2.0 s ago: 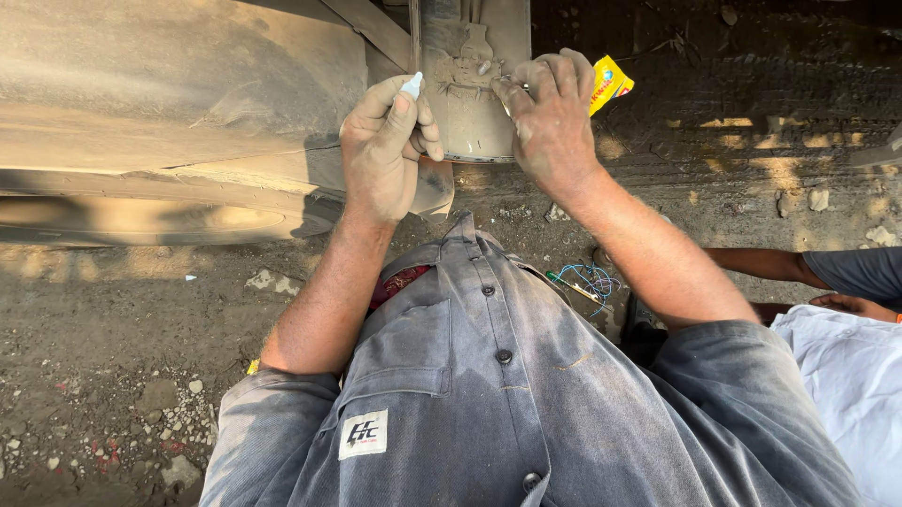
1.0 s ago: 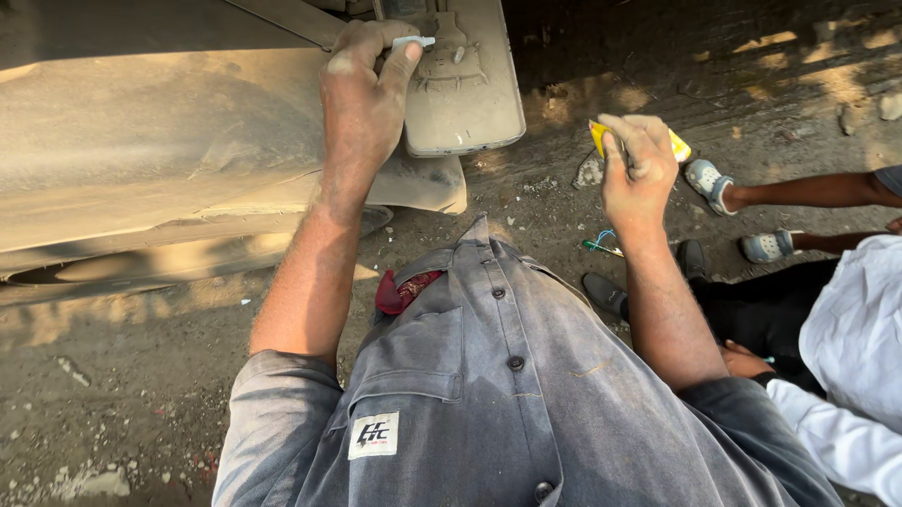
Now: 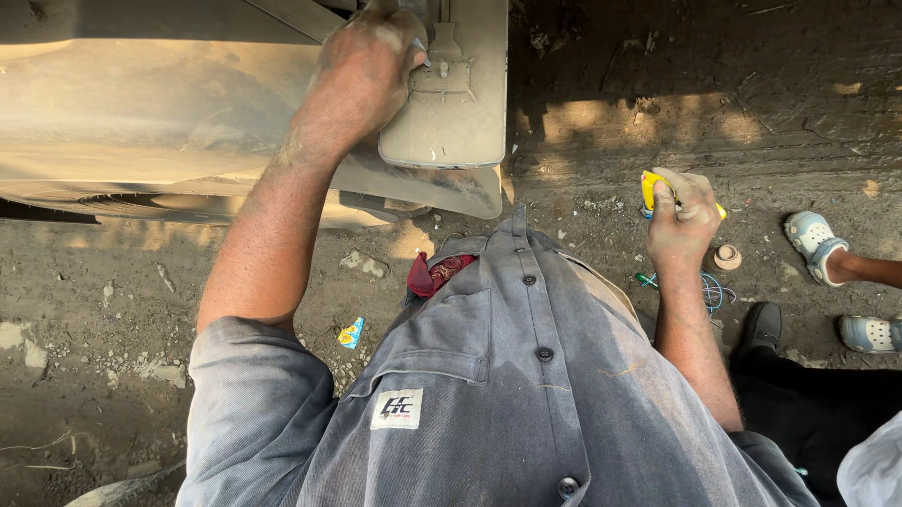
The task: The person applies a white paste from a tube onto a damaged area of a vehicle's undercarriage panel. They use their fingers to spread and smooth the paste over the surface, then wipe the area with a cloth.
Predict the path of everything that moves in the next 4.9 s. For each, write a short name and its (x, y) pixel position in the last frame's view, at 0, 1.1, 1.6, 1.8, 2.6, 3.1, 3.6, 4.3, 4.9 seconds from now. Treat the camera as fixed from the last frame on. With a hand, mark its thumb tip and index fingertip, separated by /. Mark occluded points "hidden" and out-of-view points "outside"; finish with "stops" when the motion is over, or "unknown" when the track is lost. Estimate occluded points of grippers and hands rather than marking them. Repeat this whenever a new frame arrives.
small white glue tube: (419, 49) (434, 65) (431, 64) hidden hidden hidden hidden hidden hidden
yellow and blue foil packet: (657, 192) (649, 202) (646, 201) (645, 201) (636, 204) (631, 205) (628, 205) stops
left hand: (419, 58)/(404, 44) (432, 59)/(421, 53) (424, 58)/(417, 53) (425, 57)/(417, 51) (419, 62)/(411, 52) (424, 68)/(415, 55) (423, 75)/(417, 59) (416, 68)/(418, 61) (423, 83)/(420, 71)
right hand: (659, 186)/(660, 171) (651, 195)/(653, 182) (649, 195)/(651, 181) (649, 195)/(651, 181) (639, 199)/(642, 186) (633, 198)/(636, 187) (632, 201)/(634, 187) (628, 202)/(629, 190) (625, 203)/(626, 190)

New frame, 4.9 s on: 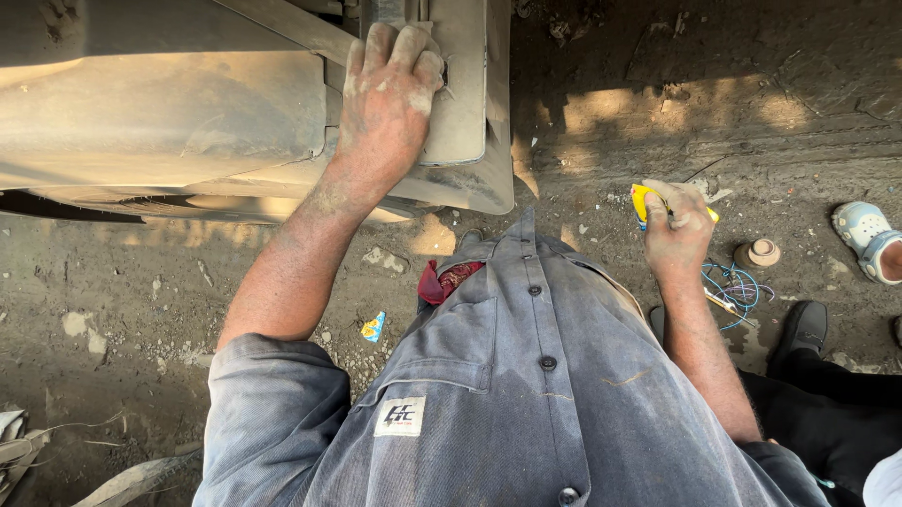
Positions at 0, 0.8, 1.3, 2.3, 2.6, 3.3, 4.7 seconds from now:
small white glue tube: hidden hidden hidden (413, 83) (407, 81) (396, 80) (386, 73)
left hand: (430, 81)/(427, 69) (434, 79)/(427, 71) (423, 82)/(420, 75) (410, 80)/(400, 75) (406, 80)/(394, 78) (395, 78)/(387, 76) (383, 74)/(372, 67)

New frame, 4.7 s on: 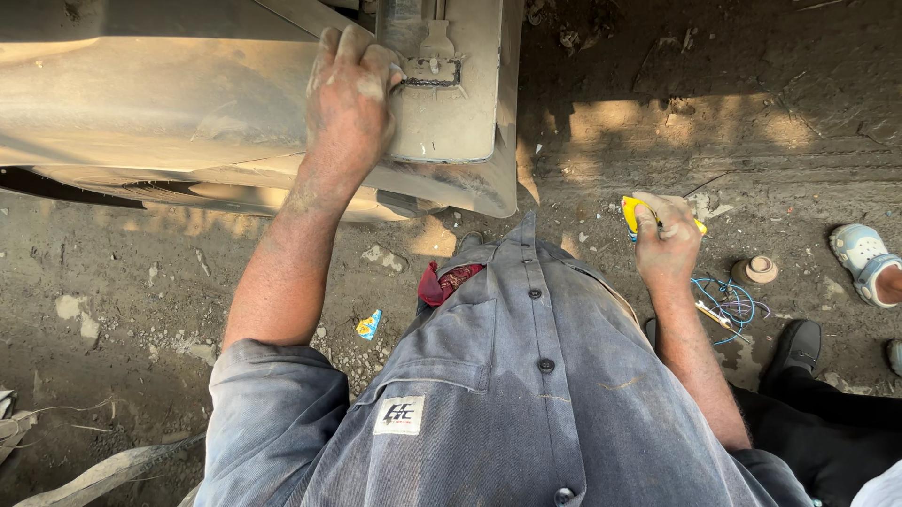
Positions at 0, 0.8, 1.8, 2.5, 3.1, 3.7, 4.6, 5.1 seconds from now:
small white glue tube: (396, 72) (401, 60) (417, 51) hidden hidden hidden hidden hidden
left hand: (394, 72)/(383, 65) (400, 62)/(390, 50) (413, 42)/(406, 45) (411, 43)/(418, 46) (431, 47)/(433, 45) (436, 49)/(439, 43) (433, 72)/(435, 67) (445, 69)/(439, 70)

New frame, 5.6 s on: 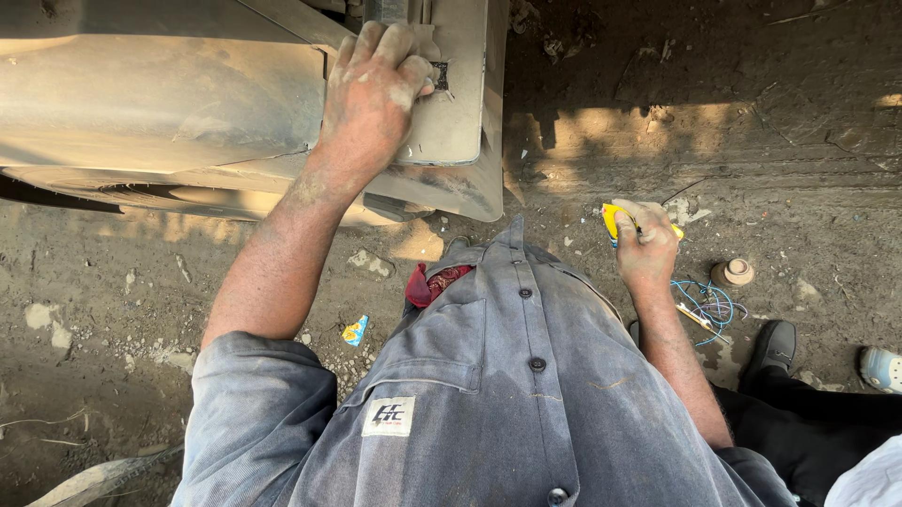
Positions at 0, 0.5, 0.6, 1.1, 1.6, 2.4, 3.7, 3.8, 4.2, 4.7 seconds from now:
yellow and blue foil packet: (616, 220) (618, 219) (618, 219) (614, 216) (615, 218) (614, 219) (615, 219) (614, 219) (617, 213) (561, 182)
left hand: (426, 82)/(414, 81) (396, 68)/(386, 63) (396, 68)/(388, 61) (392, 58)/(398, 53) (399, 67)/(397, 61) (392, 52)/(390, 53) (386, 75)/(377, 69) (386, 74)/(377, 68) (304, 93)/(299, 82) (250, 200)/(251, 192)
right hand: (618, 215)/(619, 202) (621, 213)/(621, 199) (621, 213)/(620, 200) (618, 211)/(618, 198) (620, 213)/(620, 200) (620, 214)/(619, 201) (619, 214)/(618, 201) (619, 214)/(618, 201) (622, 198)/(623, 184) (577, 159)/(571, 146)

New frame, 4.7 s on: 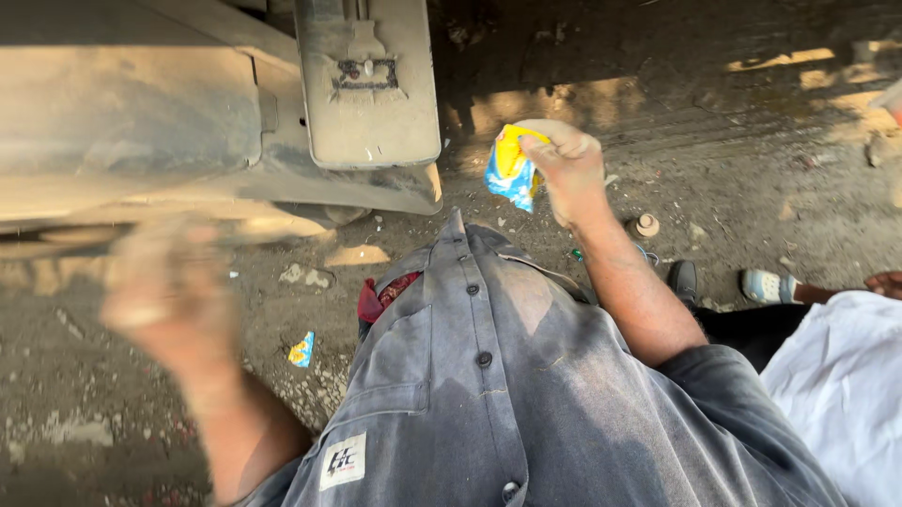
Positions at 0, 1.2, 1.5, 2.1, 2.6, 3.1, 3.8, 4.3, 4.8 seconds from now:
small white glue tube: hidden (460, 211) (443, 218) hidden hidden hidden hidden hidden hidden
yellow and blue foil packet: (513, 166) (460, 261) (423, 267) (431, 263) (442, 249) (441, 195) (454, 197) (454, 208) (472, 205)
left hand: (196, 230)/(195, 221) (466, 230)/(479, 212) (459, 235)/(461, 221) (465, 226)/(467, 225) (461, 211)/(462, 220) (458, 151)/(457, 166) (452, 189)/(461, 183) (452, 196)/(463, 193) (468, 192)/(475, 189)
right hand: (525, 143)/(517, 132) (487, 227)/(496, 207) (470, 238)/(474, 231) (467, 243)/(479, 241) (455, 241)/(468, 231) (427, 243)/(440, 241) (462, 205)/(468, 196) (473, 206)/(472, 200) (492, 213)/(485, 203)

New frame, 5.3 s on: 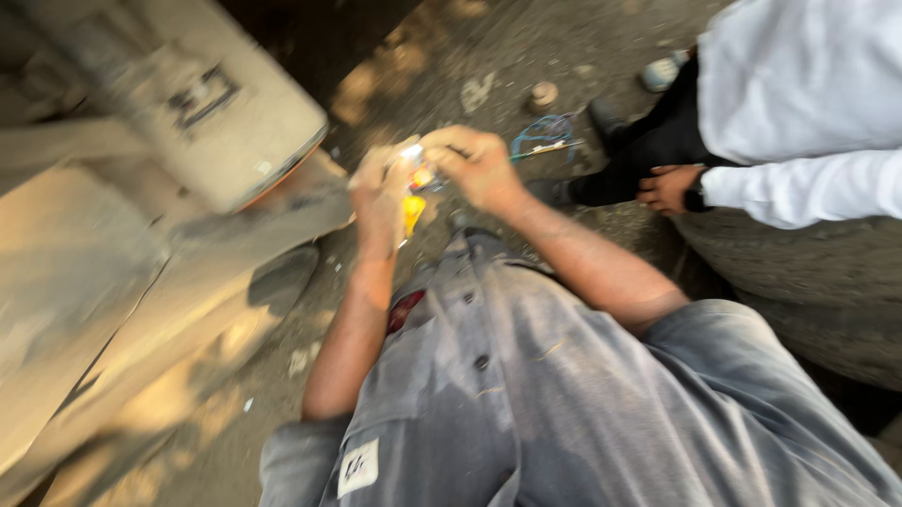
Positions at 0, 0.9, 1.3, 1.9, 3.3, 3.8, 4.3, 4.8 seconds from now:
yellow and blue foil packet: (417, 183) (410, 210) (420, 205) (419, 205) (385, 212) (403, 224) (414, 222) (416, 213)
left hand: (402, 163)/(407, 155) (399, 177)/(398, 171) (410, 185)/(410, 178) (399, 189)/(395, 190) (372, 201)/(371, 198) (390, 203)/(387, 198) (407, 198)/(394, 194) (414, 205)/(415, 201)
right hand: (430, 155)/(423, 152) (420, 174)/(415, 176) (424, 189)/(427, 192) (423, 175)/(421, 174) (404, 193)/(398, 194) (414, 203)/(409, 203) (421, 189)/(420, 196) (422, 199)/(422, 198)

